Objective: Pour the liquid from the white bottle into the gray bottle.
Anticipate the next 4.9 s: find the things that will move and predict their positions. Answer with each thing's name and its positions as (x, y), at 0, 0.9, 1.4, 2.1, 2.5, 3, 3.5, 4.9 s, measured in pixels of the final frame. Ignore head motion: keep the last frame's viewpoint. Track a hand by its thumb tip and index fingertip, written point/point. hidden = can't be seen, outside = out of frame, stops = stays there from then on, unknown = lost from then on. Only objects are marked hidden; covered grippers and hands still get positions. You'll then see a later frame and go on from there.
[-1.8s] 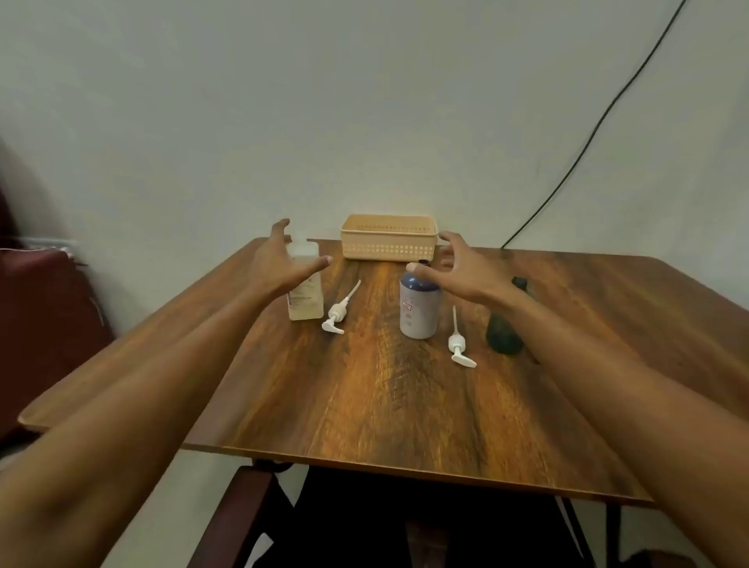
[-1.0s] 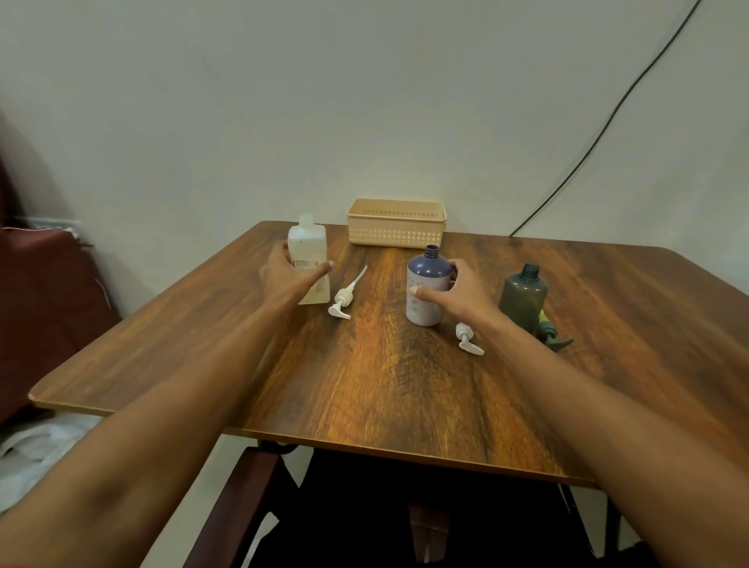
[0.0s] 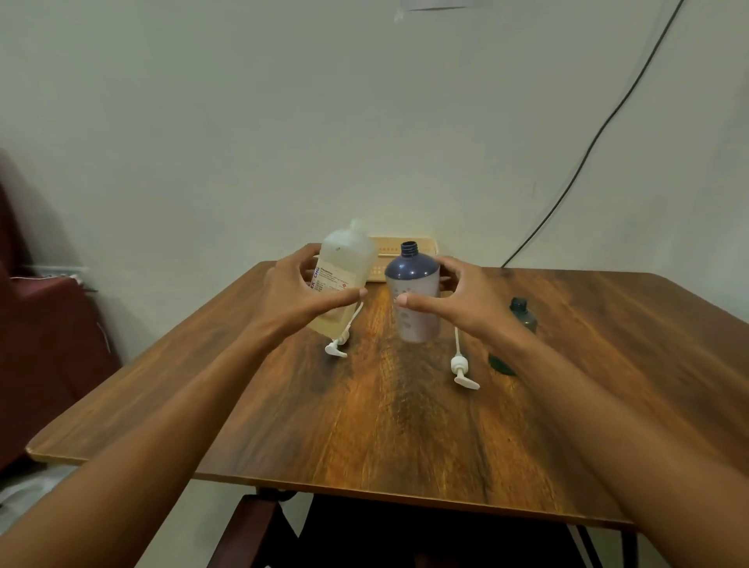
white rectangular bottle: (341, 278) (344, 288) (345, 292) (347, 294) (347, 292) (347, 287) stops
gray bottle with dark blue top: (414, 294) (411, 311) (416, 317) (416, 325) stops
left hand: (362, 288)/(338, 249) (362, 305)/(348, 247) (357, 315)/(345, 251) (355, 323)/(351, 253) (356, 322)/(351, 254) (351, 314)/(352, 245) stops
right hand: (400, 296)/(418, 260) (399, 317)/(411, 266) (403, 321)/(409, 273) (404, 330)/(410, 278) (405, 331)/(415, 277) stops

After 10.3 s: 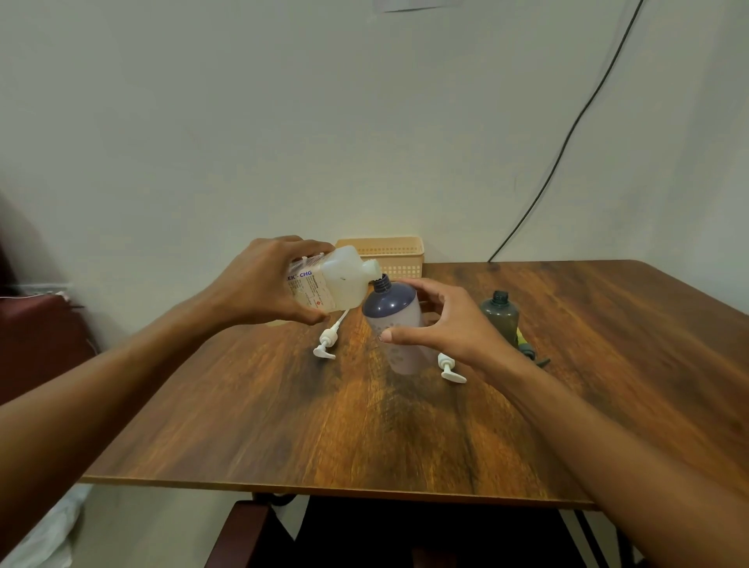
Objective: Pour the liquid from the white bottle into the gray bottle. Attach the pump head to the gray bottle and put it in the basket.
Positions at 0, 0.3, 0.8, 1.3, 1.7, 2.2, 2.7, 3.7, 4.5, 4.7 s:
white rectangular bottle: (323, 282) (322, 283) (321, 284) (322, 284) (322, 285) (321, 285) (319, 300) (283, 315) (271, 316) (271, 316)
gray bottle with dark blue top: (396, 326) (395, 325) (394, 326) (395, 327) (395, 327) (394, 327) (391, 330) (408, 332) (396, 305) (393, 307)
left hand: (331, 314)/(335, 242) (329, 316)/(333, 242) (330, 315)/(332, 242) (329, 315)/(333, 243) (330, 316)/(333, 245) (331, 317)/(332, 245) (333, 329)/(331, 263) (300, 320)/(277, 294) (399, 335)/(378, 268) (409, 321)/(379, 266)
right hand: (383, 330)/(397, 277) (382, 330)/(397, 277) (383, 332)/(395, 279) (382, 332)/(396, 277) (383, 332)/(396, 279) (383, 333)/(396, 278) (378, 333)/(391, 283) (396, 338)/(411, 292) (384, 312)/(402, 267) (383, 308)/(399, 264)

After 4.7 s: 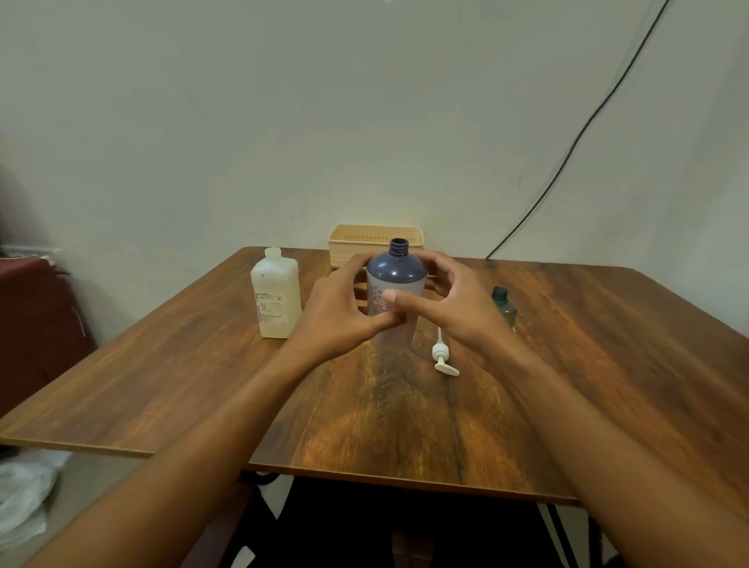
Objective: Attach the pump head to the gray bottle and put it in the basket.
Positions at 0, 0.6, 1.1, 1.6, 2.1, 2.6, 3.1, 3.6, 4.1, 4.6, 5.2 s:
gray bottle with dark blue top: (396, 294) (353, 304) (367, 309) (380, 318) (389, 315) (393, 319) (400, 323) (402, 322) (402, 312) (394, 282) (376, 223)
white pump head: (440, 351) (433, 355) (465, 175) (432, 203) (402, 260) (404, 267) (414, 266) (413, 263) (418, 255) (405, 227) (384, 171)
left hand: (411, 309)/(384, 252) (371, 316)/(341, 263) (384, 324)/(359, 266) (396, 335)/(369, 271) (408, 330)/(379, 263) (409, 335)/(382, 268) (417, 335)/(389, 269) (420, 334)/(393, 270) (421, 324)/(388, 257) (412, 290)/(384, 235) (394, 234)/(368, 192)
right hand: (387, 294)/(404, 251) (441, 358)/(418, 352) (449, 192)/(457, 165) (420, 224)/(427, 205) (398, 276)/(396, 262) (406, 269)/(395, 258) (408, 271)/(403, 262) (407, 269)/(418, 260) (390, 263)/(412, 261) (396, 238)/(401, 236) (369, 180)/(390, 185)

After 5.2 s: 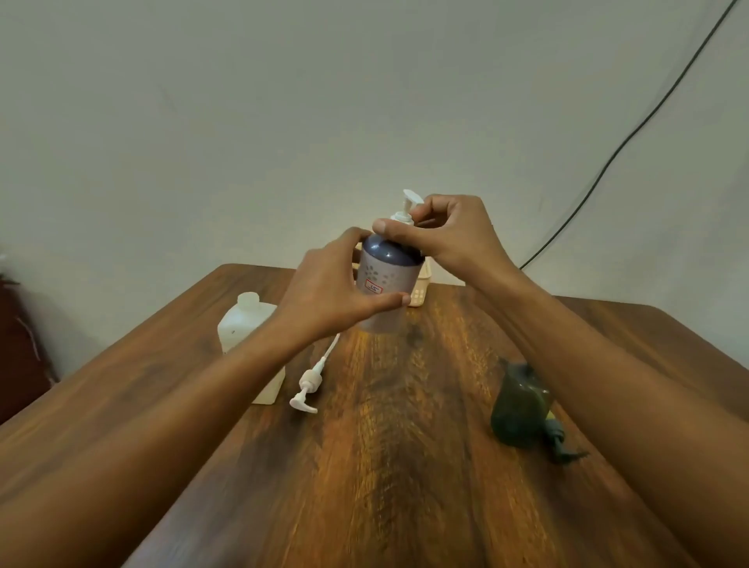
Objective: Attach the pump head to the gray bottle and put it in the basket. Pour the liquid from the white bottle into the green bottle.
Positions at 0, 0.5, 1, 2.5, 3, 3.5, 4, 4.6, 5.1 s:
white rectangular bottle: (248, 340) (248, 340) (248, 340) (248, 340) (248, 340) (254, 350) (304, 320) (371, 313) (376, 313)
gray bottle with dark blue top: (386, 279) (366, 210) (353, 230) (356, 250) stops
white pump head: (403, 217) (372, 165) (353, 198) (349, 232) stops
dark green bottle: (521, 405) (521, 405) (521, 405) (521, 405) (521, 405) (521, 401) (499, 348) (452, 343) (459, 349)
left hand: (410, 293)/(375, 231) (376, 218)/(357, 190) (356, 239)/(347, 214) (317, 242)/(314, 227) (276, 304)/(272, 268) (289, 354)/(254, 320) (335, 323)/(307, 285) (408, 335)/(388, 260) (404, 347)/(404, 260)
right hand: (379, 221)/(406, 227) (368, 171)/(377, 163) (351, 206)/(358, 196) (387, 212)/(388, 208) (521, 292)/(499, 295) (533, 425)/(524, 364) (507, 363)/(508, 317) (459, 354)/(457, 295) (467, 360)/(462, 299)

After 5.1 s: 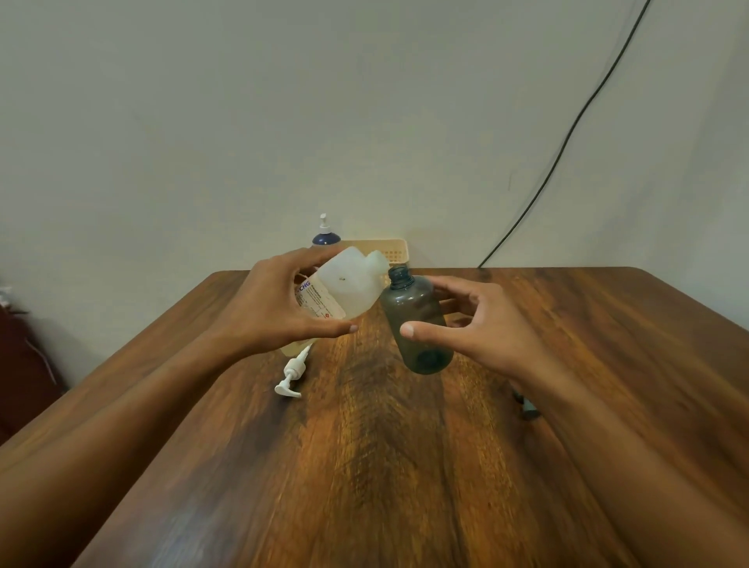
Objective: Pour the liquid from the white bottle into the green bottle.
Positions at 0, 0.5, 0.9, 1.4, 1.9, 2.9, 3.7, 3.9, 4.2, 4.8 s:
dark green bottle: (417, 321) (417, 336) (416, 339) (418, 341) stops
left hand: (356, 321)/(351, 243) (355, 334)/(355, 251) (354, 330)/(359, 249) (352, 330)/(364, 250) (351, 332)/(366, 251) (353, 331)/(365, 246) stops
right hand: (410, 326)/(411, 274) (412, 342)/(413, 291) (412, 344)/(413, 294) (416, 348)/(415, 296) (413, 349)/(416, 297) stops

